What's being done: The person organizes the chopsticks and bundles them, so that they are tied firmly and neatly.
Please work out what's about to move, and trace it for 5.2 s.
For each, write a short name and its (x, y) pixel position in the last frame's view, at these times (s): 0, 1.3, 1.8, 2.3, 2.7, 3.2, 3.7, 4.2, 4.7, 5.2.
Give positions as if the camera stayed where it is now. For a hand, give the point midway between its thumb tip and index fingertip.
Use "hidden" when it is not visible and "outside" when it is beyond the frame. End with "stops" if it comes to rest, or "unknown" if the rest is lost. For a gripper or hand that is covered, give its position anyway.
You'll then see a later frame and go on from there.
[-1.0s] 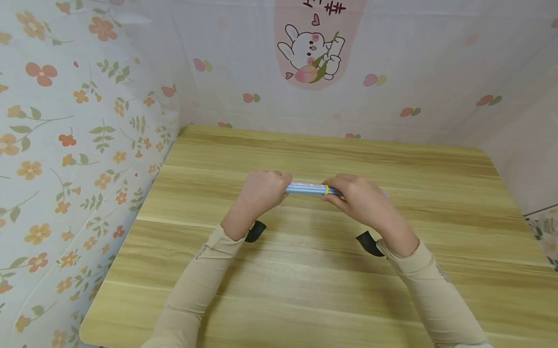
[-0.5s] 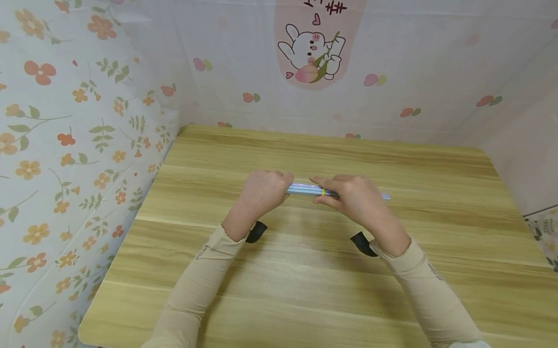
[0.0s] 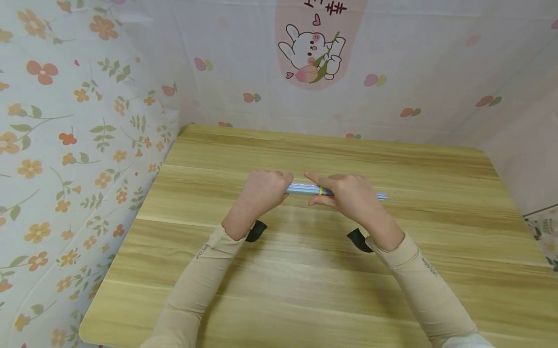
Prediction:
bundle of blue chopsticks with yellow band: (314, 190) (314, 190) (314, 190) (314, 190) (314, 191) (314, 194) (312, 201) (310, 206) (307, 211) (306, 214)
left hand: (288, 186) (289, 187) (287, 188) (282, 187) (284, 188) (290, 197) (286, 199) (285, 204) (283, 209) (283, 212)
right hand: (311, 191) (314, 193) (326, 194) (340, 198) (348, 198) (350, 202) (345, 209) (343, 213) (341, 218) (341, 222)

